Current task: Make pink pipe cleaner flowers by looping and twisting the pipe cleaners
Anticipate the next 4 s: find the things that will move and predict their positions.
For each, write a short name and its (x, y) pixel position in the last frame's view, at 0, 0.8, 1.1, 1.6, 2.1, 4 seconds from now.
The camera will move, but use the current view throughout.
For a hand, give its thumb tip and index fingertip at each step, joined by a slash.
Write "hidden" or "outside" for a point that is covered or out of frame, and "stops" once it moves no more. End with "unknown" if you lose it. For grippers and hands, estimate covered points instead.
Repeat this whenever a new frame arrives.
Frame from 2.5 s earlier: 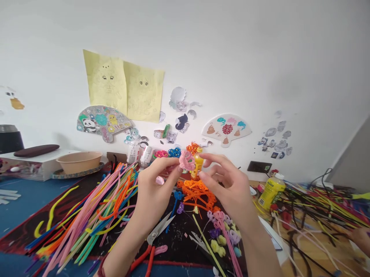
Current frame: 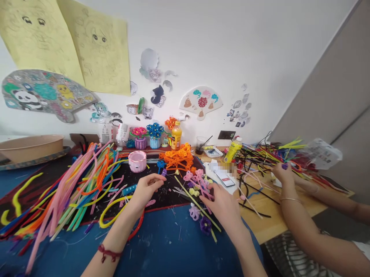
pink pipe cleaner flower: (199, 177) (191, 161) (163, 178) (146, 172) (154, 170) (176, 170)
pink pipe cleaner flower: (189, 177) (189, 169) (170, 177) (157, 175) (170, 185) (166, 195)
pink pipe cleaner flower: hidden hidden hidden (199, 178) (202, 167) (208, 202)
left hand: (166, 182)/(166, 181) (183, 195)/(184, 191) (180, 186)/(178, 186) (163, 176)/(162, 190) (169, 182)/(169, 184) (156, 178)/(159, 186)
right hand: (204, 195)/(209, 193) (201, 178)/(199, 185) (175, 192)/(173, 200) (202, 190)/(203, 194) (206, 180)/(206, 185) (205, 167)/(206, 150)

